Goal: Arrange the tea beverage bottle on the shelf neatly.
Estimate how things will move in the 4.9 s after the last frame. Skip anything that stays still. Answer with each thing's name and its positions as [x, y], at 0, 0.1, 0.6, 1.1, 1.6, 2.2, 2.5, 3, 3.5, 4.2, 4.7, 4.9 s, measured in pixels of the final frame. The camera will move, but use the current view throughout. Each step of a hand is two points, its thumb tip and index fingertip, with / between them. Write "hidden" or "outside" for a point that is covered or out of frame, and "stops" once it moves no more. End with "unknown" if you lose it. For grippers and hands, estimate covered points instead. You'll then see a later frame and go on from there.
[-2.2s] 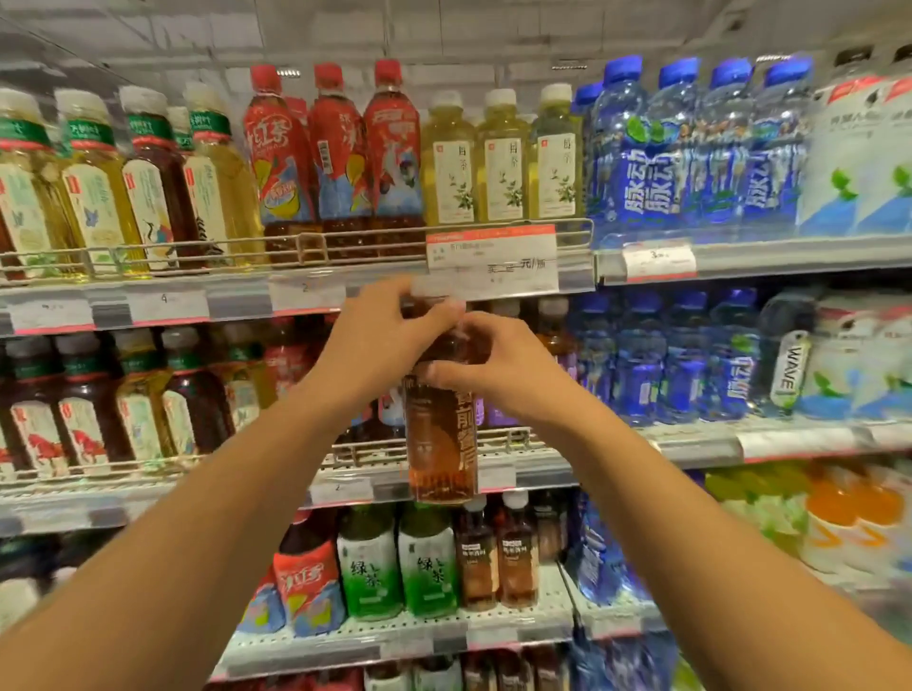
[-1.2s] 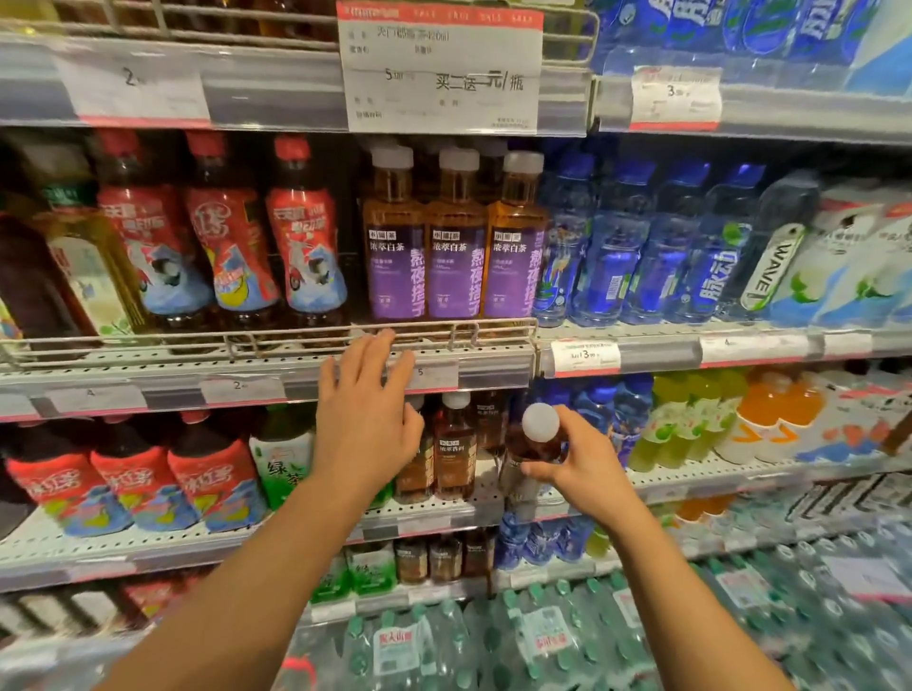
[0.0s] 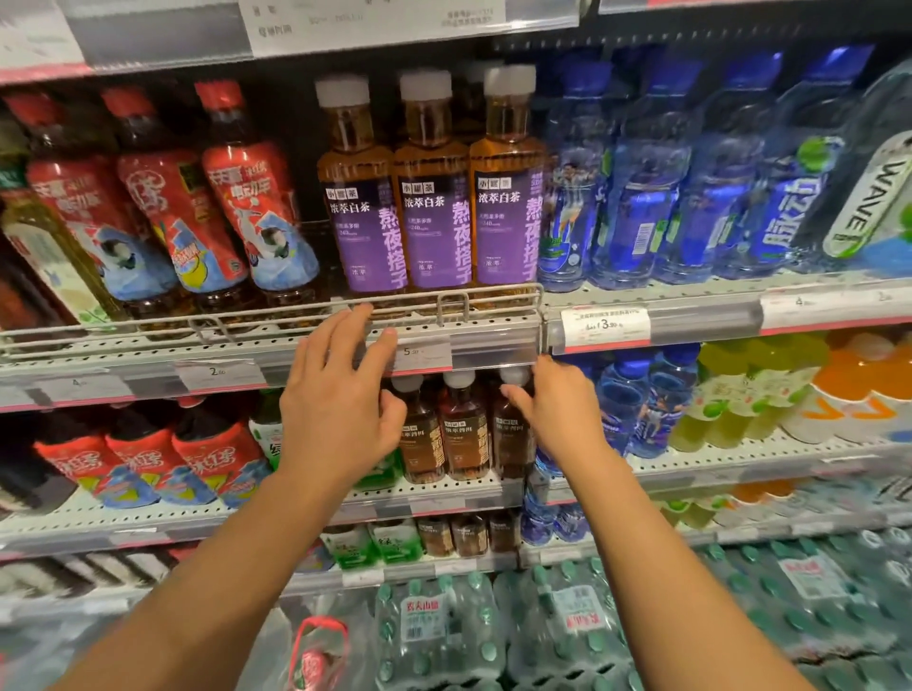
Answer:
left hand: [382, 390]/[383, 340] [385, 390]/[384, 340] [401, 393]/[387, 343] [403, 398]/[392, 339] [404, 406]/[395, 330] [404, 408]/[397, 336] [380, 475]/[375, 419] outside/[225, 640] outside outside outside outside
right hand: [506, 384]/[534, 377] [508, 381]/[531, 375] [508, 379]/[527, 370] [515, 420]/[533, 360] [517, 397]/[533, 357] [520, 417]/[538, 356] [502, 494]/[499, 445] [377, 663]/[369, 605] outside outside outside outside

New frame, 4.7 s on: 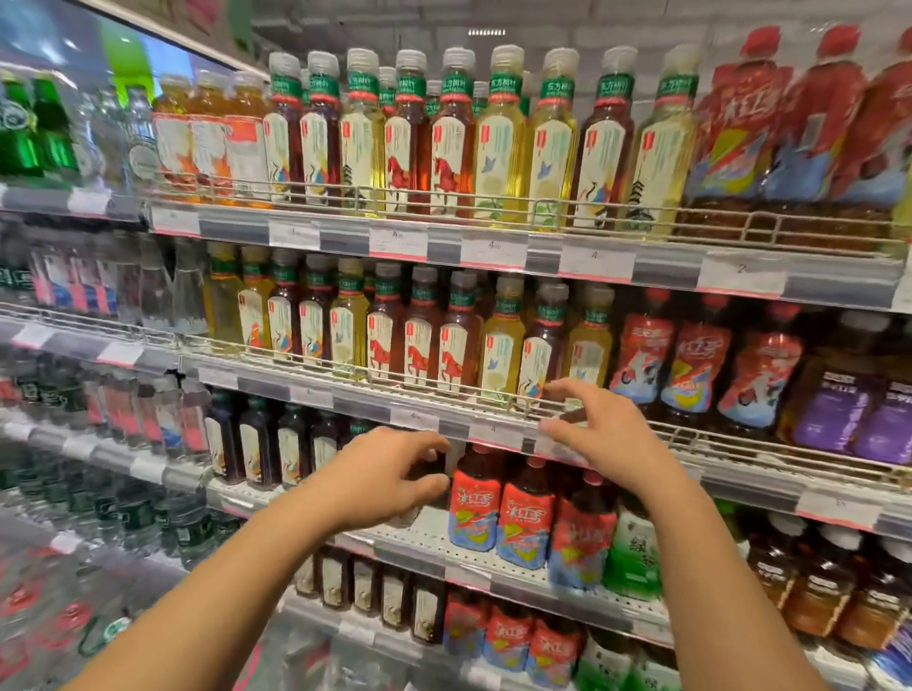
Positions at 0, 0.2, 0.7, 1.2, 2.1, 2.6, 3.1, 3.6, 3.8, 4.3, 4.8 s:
dark tea bottle with crane label: [539, 356] [539, 356] [539, 356] [539, 356] [514, 351] [455, 357] [382, 335] [338, 318] [338, 314] [351, 321] [357, 323]
yellow tea bottle with butterfly label: [348, 325] [348, 325] [348, 325] [348, 325] [348, 325] [345, 324] [319, 329] [227, 296] [210, 303] [205, 330] [234, 364]
left hand: [449, 476]/[454, 440] [459, 426]/[462, 390] [446, 433]/[460, 376] [441, 436]/[457, 378] [352, 291]/[345, 260] [357, 276]/[348, 275] [327, 306]/[324, 289] [209, 260]/[212, 249] [194, 272]/[190, 259] [193, 293]/[192, 282] [230, 321]/[231, 313]
right hand: [541, 422]/[543, 387] [547, 354]/[562, 311] [528, 306]/[559, 321] [527, 315]/[559, 288] [495, 339]/[506, 298] [439, 328]/[457, 295] [362, 305]/[381, 273] [317, 288]/[338, 261] [314, 291]/[332, 259] [330, 281]/[364, 276] [346, 295]/[371, 266]

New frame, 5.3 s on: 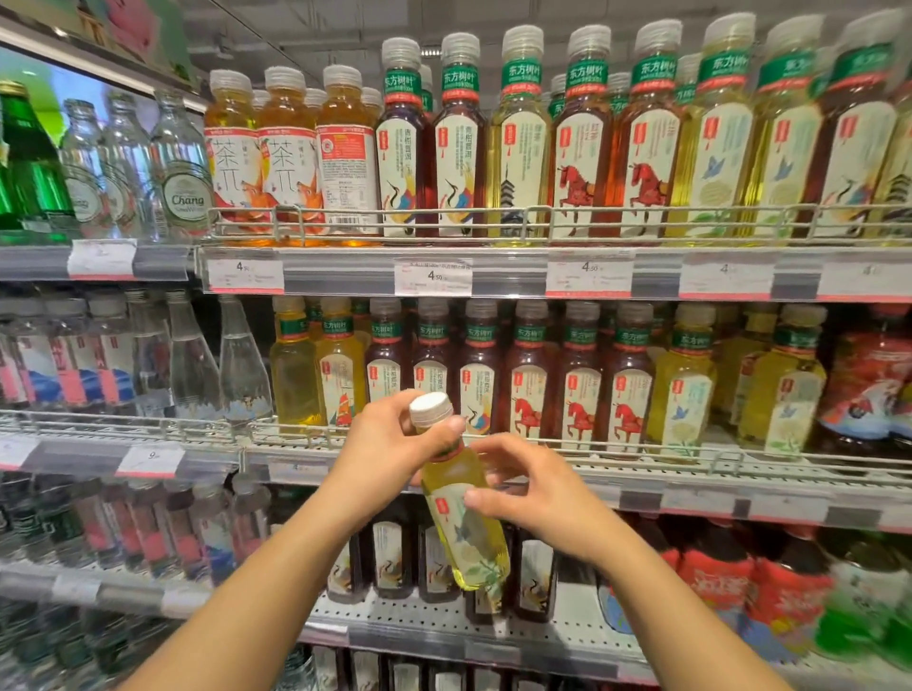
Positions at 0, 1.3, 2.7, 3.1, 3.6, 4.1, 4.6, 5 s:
yellow tea bottle with butterfly label: [463, 506] [783, 379] [748, 394] stops
left hand: [463, 418]/[450, 417] [669, 491]/[652, 443] [689, 409]/[688, 374] [712, 410]/[682, 354] [699, 425]/[685, 367] [701, 427]/[686, 361] [711, 422]/[691, 352] [747, 373]/[739, 336]
right hand: [461, 497]/[464, 448] [779, 377]/[803, 339] [838, 374]/[840, 345] [801, 370]/[821, 352] [794, 334]/[798, 324] [788, 332]/[812, 327] [798, 348]/[823, 352] [822, 372]/[807, 337]

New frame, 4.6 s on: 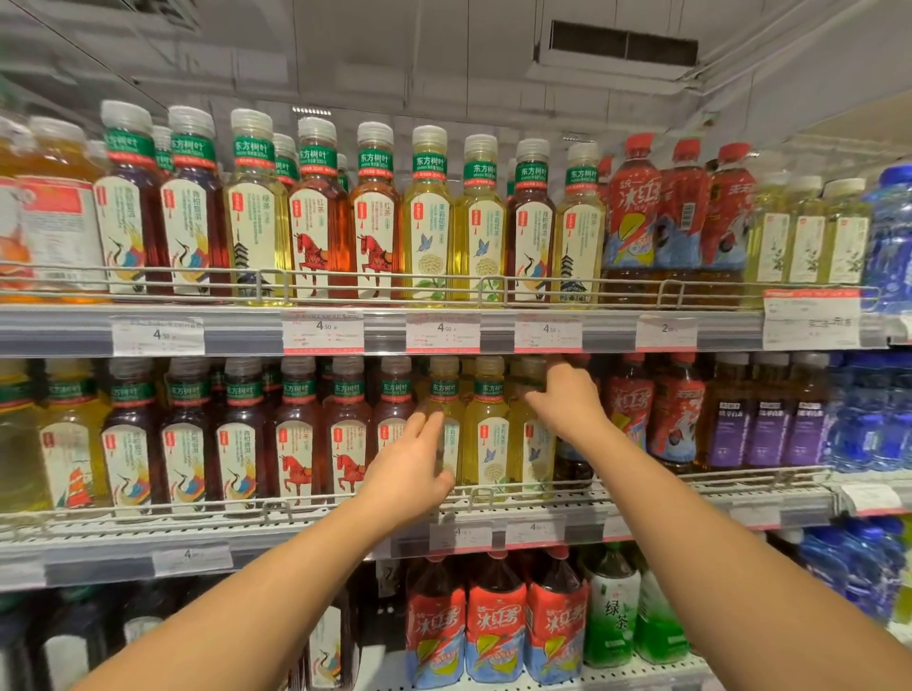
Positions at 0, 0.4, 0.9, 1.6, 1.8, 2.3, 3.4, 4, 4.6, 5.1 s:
dark tea bottle with crane label: [530, 228] [530, 228] [530, 228] [529, 233] [529, 232] [539, 225] [478, 165] [391, 207] [377, 185] [245, 132]
pale green tea bottle with pagoda label: [258, 214] [258, 214] [258, 214] [258, 214] [258, 214] [258, 214] [258, 214] [258, 214] [236, 205] [62, 97]
left hand: [453, 462]/[440, 399] [452, 417]/[454, 384] [482, 310]/[482, 264] [476, 316]/[475, 265] [479, 308]/[474, 267] [485, 311]/[475, 276] [253, 226]/[267, 186] [236, 161]/[214, 81] [267, 125]/[260, 127] outside
right hand: [524, 391]/[542, 392] [522, 411]/[519, 381] [529, 273]/[524, 265] [515, 184]/[531, 136] [507, 181]/[532, 133] [520, 173]/[555, 151] [446, 78]/[483, 52] [343, 110]/[376, 91] [321, 82]/[358, 77] [180, 18]/[231, 22]

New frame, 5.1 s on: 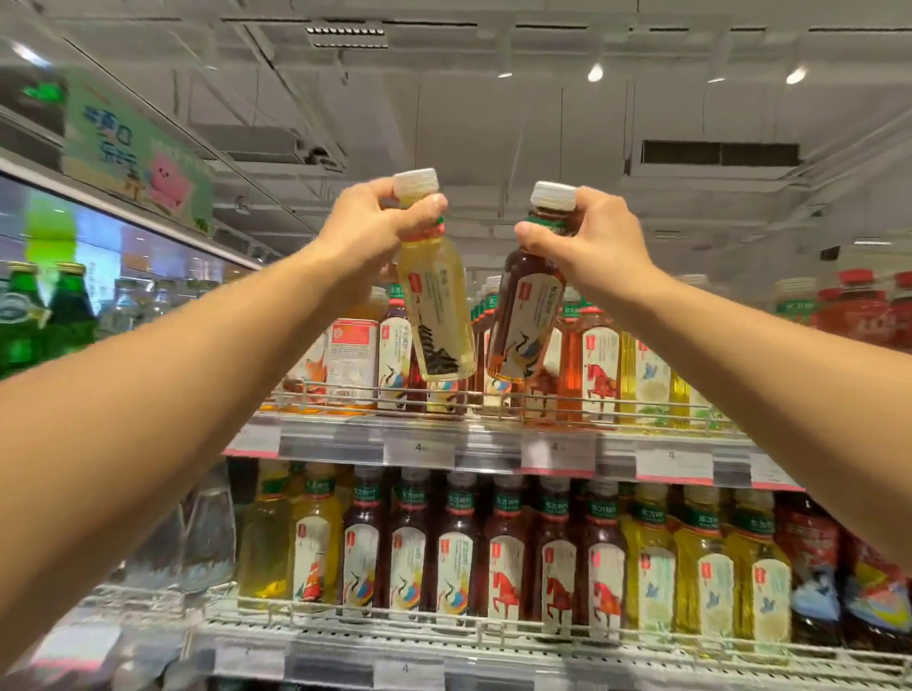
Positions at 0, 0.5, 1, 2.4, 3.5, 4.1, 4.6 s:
dark tea bottle with crane label: [529, 292] [497, 340] [496, 349] [541, 337] stops
pale green tea bottle with pagoda label: [433, 282] [338, 296] [390, 339] [808, 312] [756, 358] [746, 361] [746, 361]
left hand: [445, 201]/[442, 199] [355, 201]/[355, 201] [410, 254]/[408, 256] [718, 431]/[693, 401] [743, 437]/[705, 412] [706, 288]/[712, 276] [715, 298]/[678, 275]
right hand: [516, 223]/[537, 218] [469, 284]/[505, 263] [483, 295]/[505, 265] [797, 279]/[801, 254] [740, 346]/[753, 287] [784, 290]/[789, 272] [770, 299]/[773, 286]

